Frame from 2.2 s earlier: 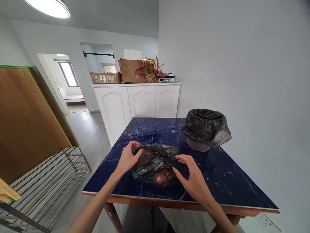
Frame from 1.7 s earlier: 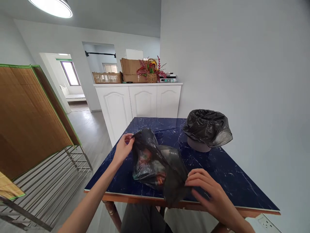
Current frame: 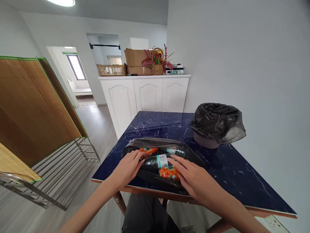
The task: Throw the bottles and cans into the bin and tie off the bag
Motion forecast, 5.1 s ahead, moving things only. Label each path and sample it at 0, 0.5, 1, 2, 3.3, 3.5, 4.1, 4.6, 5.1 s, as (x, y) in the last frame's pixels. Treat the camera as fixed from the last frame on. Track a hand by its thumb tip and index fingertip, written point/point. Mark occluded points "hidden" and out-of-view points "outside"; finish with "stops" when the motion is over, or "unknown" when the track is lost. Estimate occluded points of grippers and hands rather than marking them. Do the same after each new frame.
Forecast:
black plastic bag: (162, 165) (160, 167) (160, 166) (167, 167) (166, 163) (167, 164) (169, 171) stops
clear bottle with teal cap: (156, 162) (156, 161) (102, 135) (125, 134) stops
clear bottle with teal cap: (175, 153) (177, 151) (177, 150) (190, 151) (130, 193) (97, 159) (115, 141) (121, 137) (121, 137)
orange soda can: (170, 173) (170, 173) (170, 173) (170, 173) (170, 173) (170, 173) (171, 178) (179, 184) (159, 173)
left hand: (144, 162)/(147, 157) (143, 166)/(141, 161) (87, 122)/(92, 118) (126, 128)/(115, 120) (112, 160)/(125, 158) (81, 149)/(91, 145) (119, 136)/(113, 131) (120, 138)/(107, 129) (165, 191)/(156, 158)
right hand: (182, 174)/(167, 160) (179, 171)/(177, 157) (178, 153)/(176, 145) (192, 153)/(192, 147) (179, 158)/(183, 146) (182, 160)/(178, 155) (178, 181)/(171, 168) (187, 195)/(174, 177) (164, 193)/(159, 163)

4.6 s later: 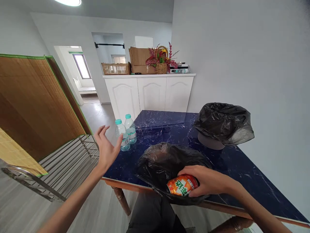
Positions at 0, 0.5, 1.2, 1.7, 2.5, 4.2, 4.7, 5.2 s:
black plastic bag: (172, 172) (172, 172) (172, 171) (173, 172) (174, 169) (176, 173) (175, 176) (174, 179)
orange soda can: (183, 185) (165, 173) (112, 153) (116, 149) (118, 147) stops
orange soda can: (158, 154) (158, 154) (158, 154) (165, 163) (174, 175) (108, 157) stops
left hand: (123, 136)/(110, 127) (169, 192)/(160, 158) (119, 150)/(109, 147) (123, 146)/(113, 143) (164, 189)/(159, 169) (150, 159)/(152, 161) (152, 144)/(154, 147) (148, 145)/(145, 151)
right hand: (190, 196)/(177, 177) (167, 194)/(162, 162) (172, 159)/(165, 150) (164, 161)/(163, 159) (181, 189)/(170, 166) (175, 169)/(167, 163) unknown

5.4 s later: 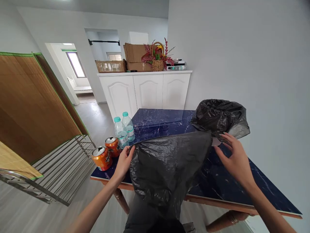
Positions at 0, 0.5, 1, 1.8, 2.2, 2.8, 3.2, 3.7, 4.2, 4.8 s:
black plastic bag: (167, 172) (163, 180) (154, 172) (163, 166) (177, 174) (165, 168) (164, 166) (174, 165) (170, 167) (171, 172)
left hand: (137, 146)/(135, 150) (143, 161)/(144, 158) (138, 155)/(138, 155) (142, 168)/(146, 156) (154, 184)/(153, 159) (152, 163)/(150, 149) (140, 189)/(145, 165) (140, 164)/(140, 152) (144, 175)/(150, 161) (128, 187)/(139, 178)
right hand: (214, 147)/(217, 135) (190, 186)/(188, 189) (167, 170)/(166, 175) (179, 180)/(186, 155) (220, 168)/(212, 159) (168, 173)/(171, 159) (202, 202)/(185, 185) (188, 138)/(185, 130) (169, 162)/(168, 152) (138, 204)/(137, 169)

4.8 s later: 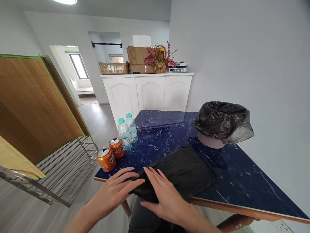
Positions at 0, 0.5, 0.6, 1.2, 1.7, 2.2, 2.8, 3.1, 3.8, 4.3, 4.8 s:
black plastic bag: (177, 173) (184, 171) (184, 172) (183, 168) (187, 171) (184, 171) (184, 167) (187, 160) (226, 166) (232, 166) (232, 166)
small grey bin: (215, 133) (215, 133) (215, 133) (215, 133) (215, 133) (215, 133) (215, 133) (215, 133) (215, 133) (215, 133) (199, 137)
black bin liner: (223, 122) (223, 122) (223, 122) (223, 122) (223, 122) (223, 122) (223, 122) (223, 122) (223, 122) (223, 122) (205, 125)
left hand: (134, 188)/(145, 179) (177, 185)/(182, 169) (181, 185)/(186, 169) (171, 199)/(175, 168) (174, 162)/(172, 164) (183, 170)/(187, 159) (159, 171)/(164, 161) (154, 171)/(158, 161) (152, 171)/(156, 163) (151, 171)/(155, 164) (150, 171)/(154, 165)
right hand: (144, 204)/(143, 170) (182, 159)/(191, 149) (185, 161)/(195, 146) (185, 197)/(177, 176) (198, 174)/(198, 157) (179, 174)/(178, 160) (190, 195)/(183, 179) (195, 181)/(189, 167) (219, 172)/(221, 159) (224, 154)/(225, 142) unknown

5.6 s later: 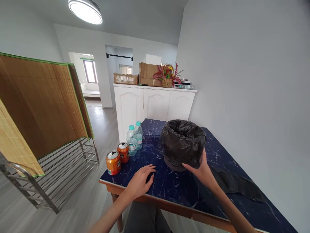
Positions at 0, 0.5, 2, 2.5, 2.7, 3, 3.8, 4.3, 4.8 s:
clear bottle with teal cap: (139, 135) (139, 136) (168, 128) hidden hidden hidden hidden hidden hidden
clear bottle with teal cap: (132, 141) (132, 141) (132, 141) (132, 141) (131, 141) (135, 129) hidden hidden hidden
orange soda can: (124, 153) (124, 153) (124, 153) (124, 153) (124, 153) (124, 153) (124, 153) (137, 124) (189, 132)
small grey bin: (179, 153) (186, 153) stops
left hand: (153, 176)/(157, 173) (144, 130)/(144, 126) (178, 127)/(178, 123) (162, 115)/(159, 115) (141, 126)/(138, 124) (140, 118)/(140, 116) (148, 125)/(145, 124) (139, 128)/(134, 120) (179, 120)/(171, 109)
right hand: (185, 163)/(203, 145) (194, 179)/(197, 167) (196, 174)/(195, 166) (196, 175)/(193, 167) stops

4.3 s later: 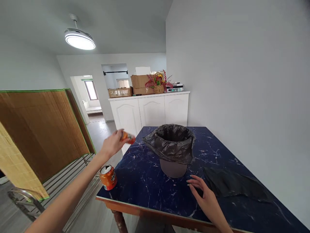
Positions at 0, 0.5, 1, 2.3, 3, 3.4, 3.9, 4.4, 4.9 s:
orange soda can: (127, 137) (174, 138) (174, 138) hidden hidden hidden hidden hidden hidden
orange soda can: (108, 177) (108, 177) (110, 179) (174, 142) (174, 142) (174, 142) hidden hidden hidden
black bin liner: (172, 143) (172, 143) (172, 143) (172, 143) (171, 151) (172, 139) (172, 140) (173, 135) (172, 139)
left hand: (129, 140)/(125, 133) (162, 128)/(156, 118) (115, 178)/(117, 165) (159, 130)/(161, 138) (151, 144)/(150, 152) (146, 127)/(146, 131) (147, 129)/(146, 135) (146, 124)/(142, 115) (117, 136)/(113, 133)
right hand: (191, 184)/(190, 176) (190, 183)/(190, 176) (191, 184)/(190, 176) (198, 138)/(192, 142) (186, 134)/(188, 134) (189, 121)/(190, 116) (195, 127)/(197, 122) (202, 121)/(204, 112) (237, 142)/(242, 140)

